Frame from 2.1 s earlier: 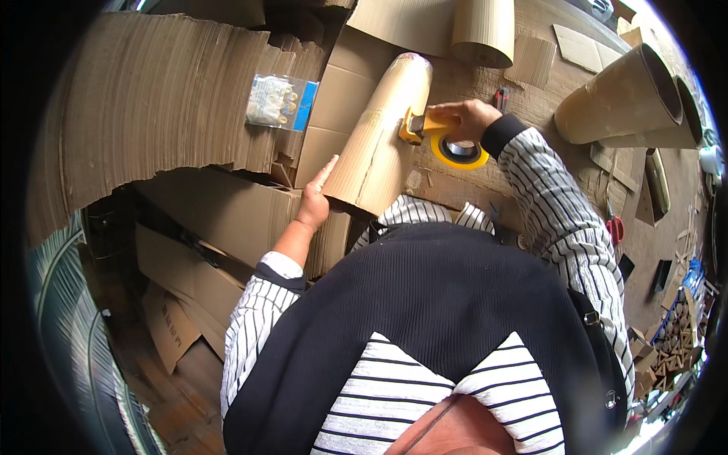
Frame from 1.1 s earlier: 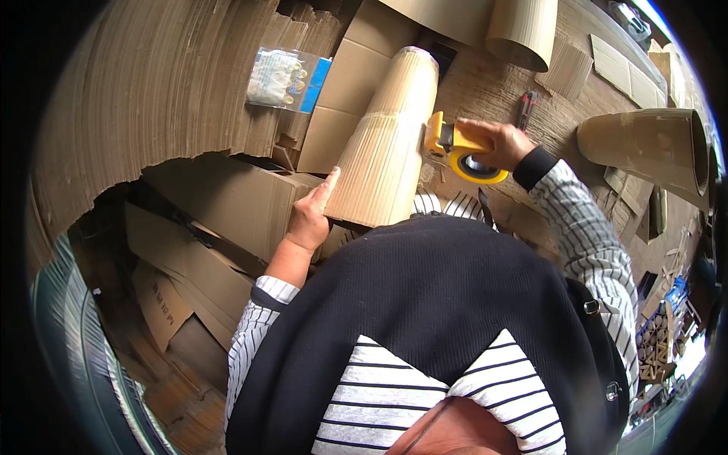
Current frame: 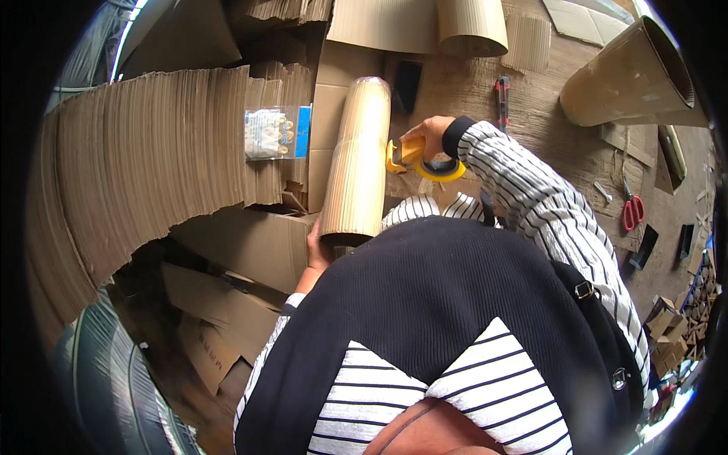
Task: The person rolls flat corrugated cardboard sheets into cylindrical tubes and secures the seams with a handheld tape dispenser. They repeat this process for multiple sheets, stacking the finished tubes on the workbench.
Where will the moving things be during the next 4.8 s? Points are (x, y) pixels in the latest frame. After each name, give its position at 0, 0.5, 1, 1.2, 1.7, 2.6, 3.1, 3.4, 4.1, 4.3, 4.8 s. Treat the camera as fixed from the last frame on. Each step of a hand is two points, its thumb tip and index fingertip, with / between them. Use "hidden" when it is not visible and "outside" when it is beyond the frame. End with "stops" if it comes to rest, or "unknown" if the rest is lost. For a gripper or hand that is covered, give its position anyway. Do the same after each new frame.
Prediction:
corrugated cardboard tube: (357, 162) (351, 165) (332, 110) (341, 90) (475, 173) (534, 232) (534, 232) (529, 226) (512, 224) (515, 224) (538, 244)
yellow tape dispenser: (424, 159) (432, 155) (464, 139) (507, 169) (550, 181) (600, 193) (607, 193) (600, 208) (579, 220) (583, 224) (576, 225)
left hand: (317, 218)/(337, 211) (306, 231)/(321, 216) (270, 124)/(278, 112) (282, 47)/(304, 39) (478, 125)/(487, 127) (535, 242)/(548, 219) (534, 188)/(549, 197) (559, 172)/(550, 204) (416, 238)/(410, 255) (462, 250)/(471, 258) (470, 252)/(480, 209)
right hand: (428, 157)/(407, 141) (436, 155)/(439, 131) (468, 138)/(481, 119) (510, 172)/(523, 153) (558, 192)/(570, 162) (610, 218)/(622, 167) (619, 226)/(628, 169) (610, 241)/(620, 185) (598, 234)/(579, 184) (600, 238)/(583, 186) (591, 235)/(573, 192)

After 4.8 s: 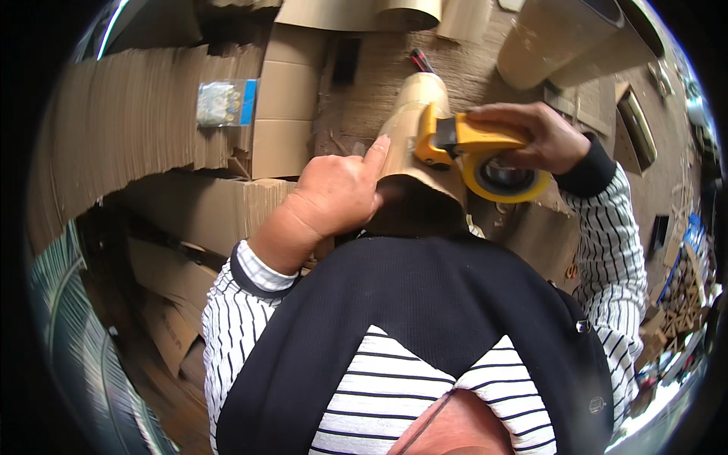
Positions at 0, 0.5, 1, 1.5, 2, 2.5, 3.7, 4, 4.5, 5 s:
corrugated cardboard tube: (415, 157) (397, 158) (401, 148) (404, 141) (372, 153) (336, 159) (311, 122) (299, 72) (322, 52) (363, 42)
yellow tape dispenser: (480, 152) (479, 170) (467, 170) (483, 192) (416, 131) (384, 132) (370, 106) (465, 146) (494, 142) (494, 144)
left hand: (366, 187)/(375, 145) (350, 189)/(344, 166) (384, 180)/(404, 174) (374, 182)/(392, 170) (309, 188)/(329, 155) (305, 207)/(295, 183) (248, 120)/(256, 103) (239, 71)/(228, 59) (304, 100)/(299, 80) (354, 65)/(349, 52)
right hand: (502, 164)/(470, 116) (487, 182)/(471, 134) (475, 177)/(452, 136) (488, 213)/(475, 169) (421, 131)/(387, 105) (388, 131)/(355, 108) (388, 109)/(394, 72) (477, 142)/(491, 135) (500, 139)/(502, 142) (446, 45)/(444, 18)

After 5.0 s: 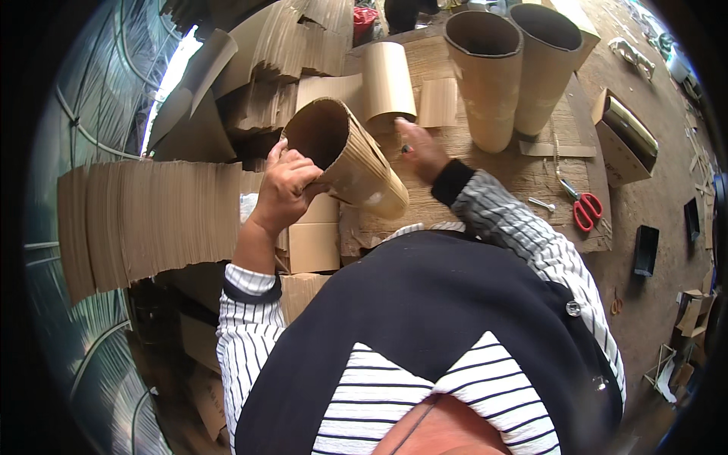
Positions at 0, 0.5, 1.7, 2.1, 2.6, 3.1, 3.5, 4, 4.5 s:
corrugated cardboard tube: (345, 159) (387, 188) (395, 187) (409, 156) (516, 133) (485, 90) stops
corrugated cardboard tube: (546, 66) (539, 47) (649, 245) (618, 353) (653, 343) (683, 287) (693, 223) (684, 159) (685, 158)
corrugated cardboard tube: (486, 80) (486, 80) (486, 80) (486, 80) (561, 123) (605, 160) (599, 155) (589, 149) (595, 147)
left hand: (326, 187)/(319, 180) (387, 202)/(376, 195) (383, 214)/(373, 205) (429, 201)/(417, 192) (634, 170)/(641, 153) (663, 189)/(661, 180) (650, 165)/(652, 163) (649, 157)/(650, 152) (639, 143)/(639, 141)
right hand: (405, 144)/(395, 122) (529, 47)/(524, 30) (678, 266)/(686, 282) (640, 357)/(639, 367) (657, 352)/(659, 361) (698, 301)/(702, 309) (711, 225)/(716, 230) (699, 164)/(704, 166) (698, 158)/(701, 161)

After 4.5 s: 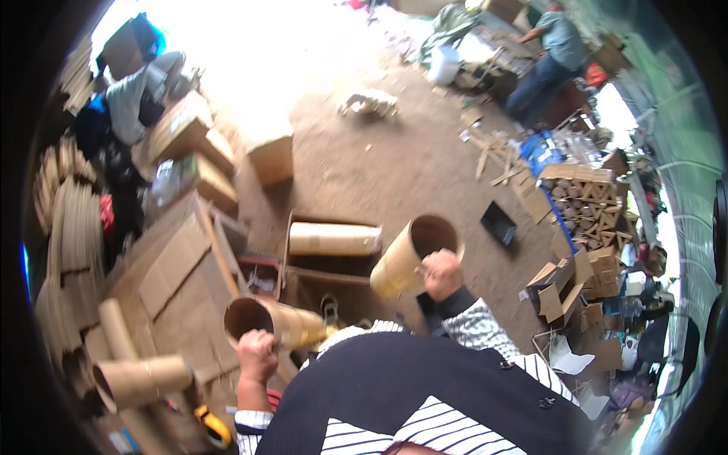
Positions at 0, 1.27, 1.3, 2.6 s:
corrugated cardboard tube: (415, 256) (497, 246) (500, 245) (495, 142)
corrugated cardboard tube: (273, 324) (267, 270) (269, 263) (302, 158)
left hand: (278, 345)/(271, 349) (283, 250)/(280, 245) (285, 244)/(281, 239) (332, 121)/(325, 124)
right hand: (420, 270)/(427, 271) (491, 265)/(498, 265) (494, 263)/(500, 263) (517, 139)/(522, 141)

